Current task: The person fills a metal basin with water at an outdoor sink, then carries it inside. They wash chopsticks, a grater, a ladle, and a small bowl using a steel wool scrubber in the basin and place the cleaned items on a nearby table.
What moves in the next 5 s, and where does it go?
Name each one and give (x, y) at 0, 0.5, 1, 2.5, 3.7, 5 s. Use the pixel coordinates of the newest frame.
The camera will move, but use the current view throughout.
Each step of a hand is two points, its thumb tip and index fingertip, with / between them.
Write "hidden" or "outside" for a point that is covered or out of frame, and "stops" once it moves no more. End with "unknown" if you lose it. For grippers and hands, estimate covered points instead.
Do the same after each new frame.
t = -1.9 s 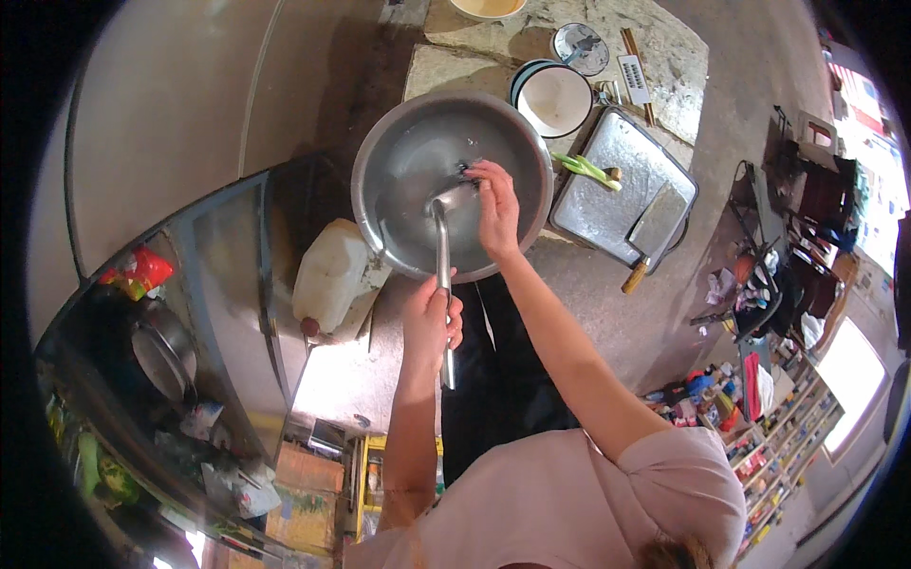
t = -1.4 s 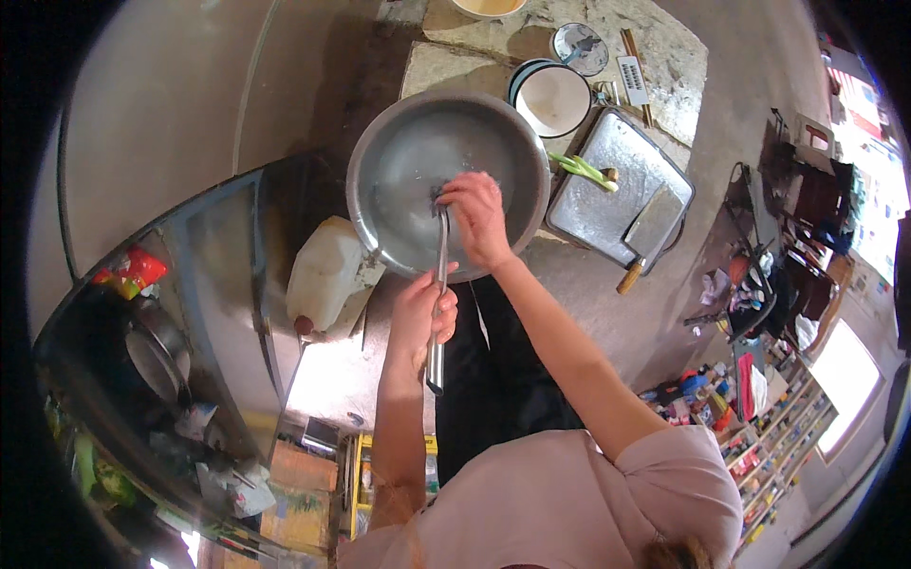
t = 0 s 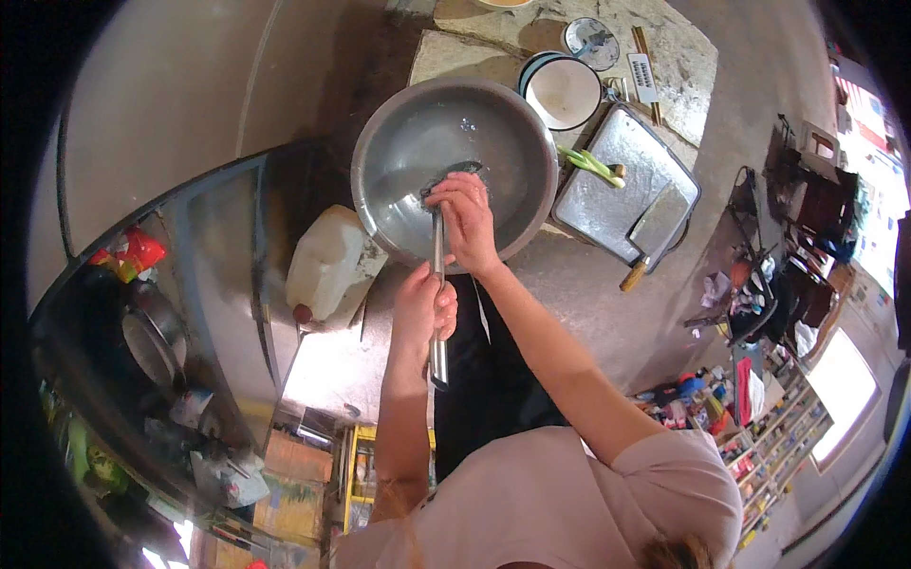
long-handled metal ladle: (438, 236) (441, 238) (444, 239) (432, 211) (438, 217) (459, 230)
steel wool scrubber: (436, 186) (460, 171) (457, 176) (472, 156) (458, 151) (459, 176)
left hand: (437, 271)/(454, 258) (440, 282)/(458, 266) (437, 279)/(459, 264) (420, 258)/(422, 245) (415, 259)/(420, 251) (451, 257)/(467, 263)
right hand: (449, 200)/(438, 202) (478, 178)/(465, 180) (475, 186)/(465, 187) (488, 157)/(472, 154) (469, 161)/(461, 153) (476, 192)/(464, 182)

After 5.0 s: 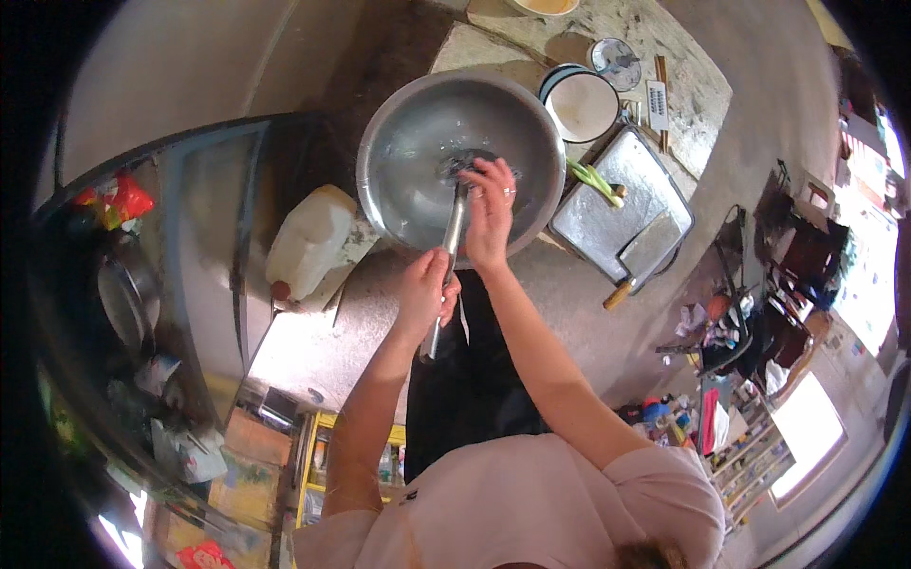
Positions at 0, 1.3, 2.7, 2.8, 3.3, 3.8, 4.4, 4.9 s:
long-handled metal ladle: (455, 225) (455, 219) (440, 204) (440, 203) (448, 196) (440, 205) (508, 182) (689, 130)
steel wool scrubber: (464, 171) (472, 167) (461, 162) (460, 164) (455, 164) (478, 190) (499, 206) hidden
left hand: (443, 251)/(458, 259) (439, 237)/(459, 244) (431, 223)/(443, 228) (431, 222)/(442, 227) (445, 218)/(426, 229) (430, 258)/(416, 232) (486, 252)/(483, 236) (533, 75)/(529, 71)
right hand: (478, 189)/(468, 177) (467, 184)/(468, 168) (473, 177)/(460, 165) (471, 179)/(459, 166) (463, 196)/(450, 175) (484, 206)/(491, 187) (499, 204)/(504, 203) (677, 138)/(678, 140)

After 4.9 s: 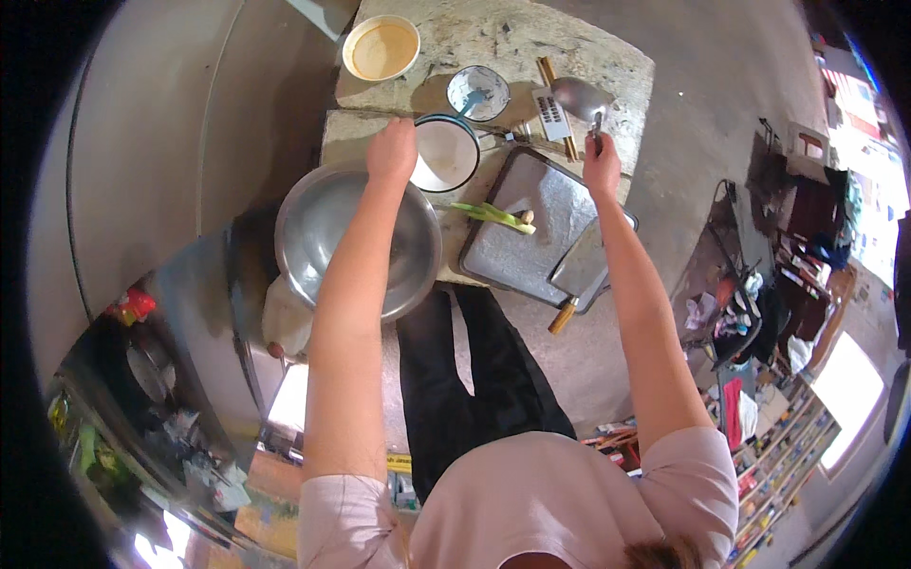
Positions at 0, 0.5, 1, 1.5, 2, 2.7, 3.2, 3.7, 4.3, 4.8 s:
long-handled metal ladle: (598, 125) (581, 113) stops
small blue bowl with white interior: (441, 154) (322, 216) (335, 233) (343, 232) (360, 230) (358, 224) (352, 238) (352, 232) (353, 229) (342, 242)
left hand: (404, 135)/(403, 131) (327, 246)/(311, 230) (335, 254)/(324, 259) (340, 252)/(339, 248) (370, 254)/(350, 255) (355, 229)/(345, 227) (344, 239)/(340, 242) (349, 237)/(339, 240) (358, 233)/(340, 236) (367, 247)/(327, 256)
right hand: (586, 139)/(591, 139) (577, 120)/(585, 109) (458, 239)/(450, 226) (393, 246)/(391, 236) (380, 244)/(371, 228) (379, 263)/(362, 242) (385, 264)/(361, 245) (389, 255)/(366, 239) (387, 250)/(367, 234) (378, 240)/(372, 224)

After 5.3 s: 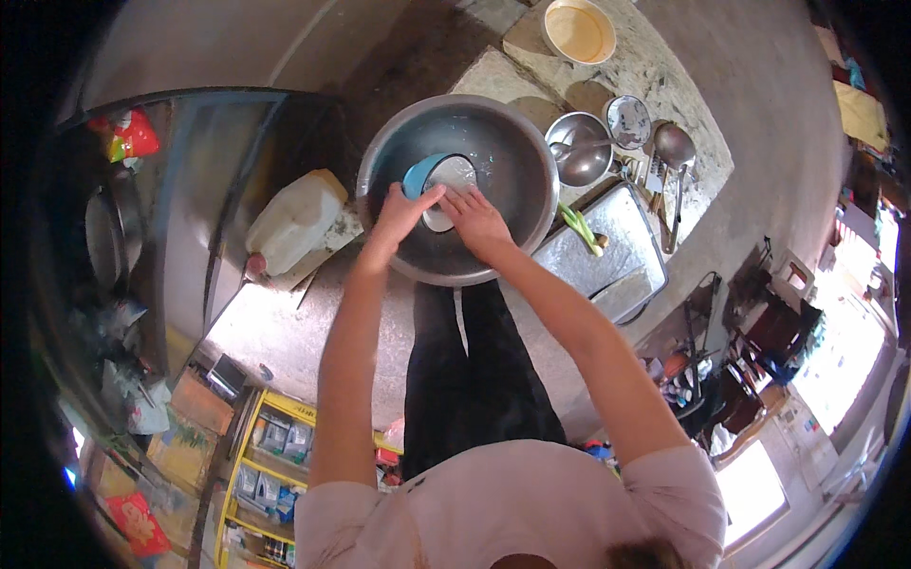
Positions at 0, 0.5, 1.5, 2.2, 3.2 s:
small blue bowl with white interior: (440, 188) (441, 181) (439, 199) (450, 203) (454, 190)
left hand: (438, 186)/(410, 182) (442, 194)/(414, 185) (432, 180)/(425, 187) (435, 179)/(431, 185) (437, 173)/(425, 174)
right hand: (452, 223)/(438, 197) (442, 232)/(426, 206) (455, 228)/(436, 207) (460, 251)/(449, 214) (440, 258)/(438, 211)

